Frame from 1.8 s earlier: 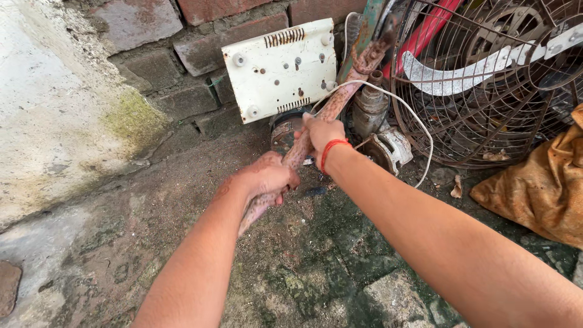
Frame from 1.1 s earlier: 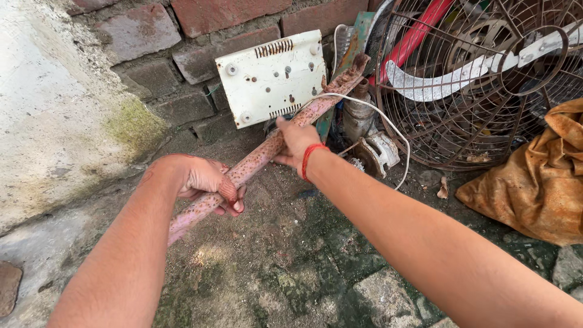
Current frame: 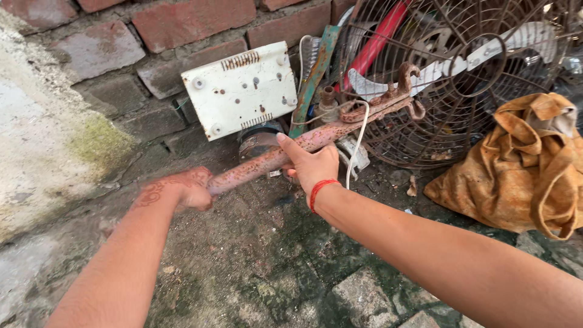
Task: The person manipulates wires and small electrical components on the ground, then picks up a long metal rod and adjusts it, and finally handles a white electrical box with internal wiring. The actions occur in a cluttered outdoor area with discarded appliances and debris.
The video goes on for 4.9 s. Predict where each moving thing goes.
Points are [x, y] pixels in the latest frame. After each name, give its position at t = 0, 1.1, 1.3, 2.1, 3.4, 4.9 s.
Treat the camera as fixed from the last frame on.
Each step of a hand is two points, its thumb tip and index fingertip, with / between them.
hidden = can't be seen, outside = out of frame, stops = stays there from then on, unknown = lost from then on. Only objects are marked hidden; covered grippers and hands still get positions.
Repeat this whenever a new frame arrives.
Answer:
rusty pink metal rod: [296, 149] [415, 117] [426, 85] [382, 135] [498, 191] [505, 211]
white wire: [366, 114] outside [439, 12] [373, 121] [355, 107] [264, 134]
left hand: [207, 209]/[210, 194] [433, 186]/[399, 172] [470, 165]/[445, 163] [356, 151]/[365, 121] [333, 122]/[322, 123] [364, 164]/[351, 137]
right hand: [283, 136]/[305, 150] [415, 43]/[436, 2] [394, 54]/[412, 6] [366, 146]/[370, 124] [408, 186]/[406, 165] [438, 221]/[430, 194]

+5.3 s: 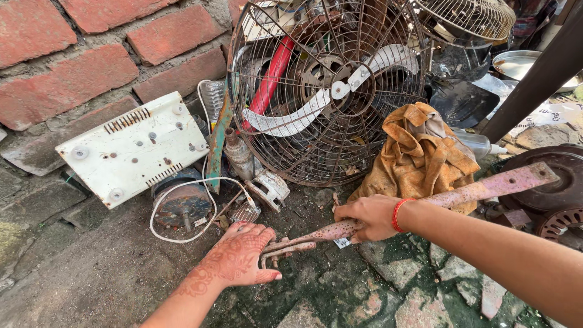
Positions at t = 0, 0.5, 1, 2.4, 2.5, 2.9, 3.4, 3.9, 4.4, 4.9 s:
rusty pink metal rod: [401, 213] [400, 214] [401, 217] [281, 130] [279, 131] [285, 141] [286, 147] [285, 147] [290, 143] [291, 145]
left hand: [279, 281]/[270, 232] [278, 274]/[279, 227] [277, 265]/[282, 226] [290, 149]/[272, 124] [289, 149]/[269, 122] [290, 143]/[271, 118] [291, 147]/[272, 121] [300, 152]/[280, 133] [307, 155]/[284, 135] [310, 159]/[287, 136]
right hand: [355, 243]/[340, 222] [356, 239]/[343, 222] [359, 239]/[349, 224] [293, 206]/[292, 203] [303, 213]/[296, 209] [312, 242]/[305, 209] [310, 239]/[306, 217] [310, 239]/[307, 216] [313, 241]/[312, 221] [315, 245]/[311, 217]

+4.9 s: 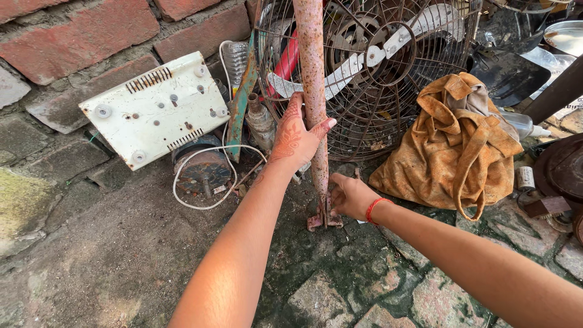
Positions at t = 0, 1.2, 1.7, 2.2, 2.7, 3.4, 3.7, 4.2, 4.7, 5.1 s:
rusty pink metal rod: [315, 108] [317, 114] [319, 114] stops
right hand: [332, 213]/[329, 185] [333, 221]/[332, 216] [334, 223]/[335, 217] [334, 223]/[334, 217] [337, 221]/[336, 217] [334, 222]/[334, 218] [335, 221]/[337, 216] [334, 221]/[335, 218] [335, 222]/[345, 216] [337, 221]/[337, 218]

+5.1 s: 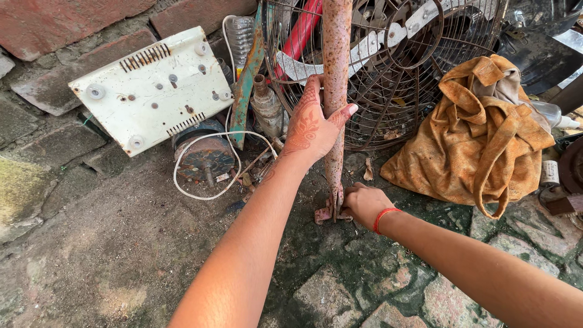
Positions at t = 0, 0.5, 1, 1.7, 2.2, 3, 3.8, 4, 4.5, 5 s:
right hand: [346, 212]/[346, 209] [346, 215]/[346, 208] [353, 209]/[352, 207] [343, 213]/[343, 209] [353, 206]/[358, 205] [346, 212]/[348, 210] [361, 211]/[357, 212] [358, 211]/[356, 213] [352, 215]/[346, 211] [356, 208]/[354, 208]

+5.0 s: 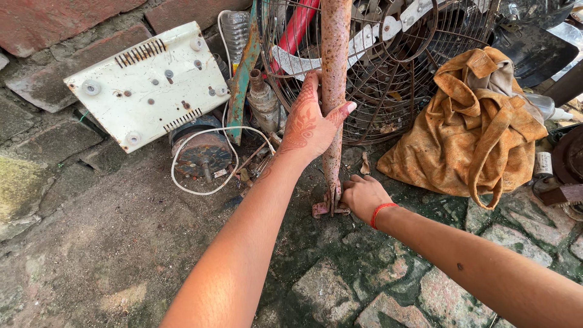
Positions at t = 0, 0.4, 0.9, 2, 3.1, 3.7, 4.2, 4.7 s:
rusty pink metal rod: [333, 95] [335, 95] [332, 95] [335, 97] [372, 94] [353, 96] stops
left hand: [355, 108]/[330, 76] [356, 109]/[331, 78] [355, 109]/[330, 78] [356, 110]/[330, 81] [370, 109]/[351, 78] [367, 109]/[345, 80] [363, 107]/[343, 79] [367, 111]/[345, 81]

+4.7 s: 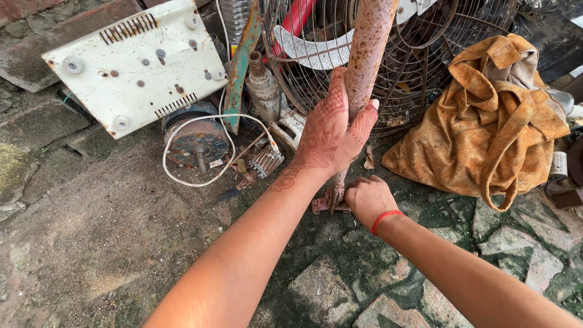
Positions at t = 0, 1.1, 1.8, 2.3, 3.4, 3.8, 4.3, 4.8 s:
right hand: [358, 202]/[357, 200] [345, 205]/[347, 201] [355, 198]/[355, 198] [347, 206]/[347, 205] [347, 204]/[346, 203] [357, 202]/[356, 203] [349, 206]/[348, 205] [357, 202]/[357, 204]

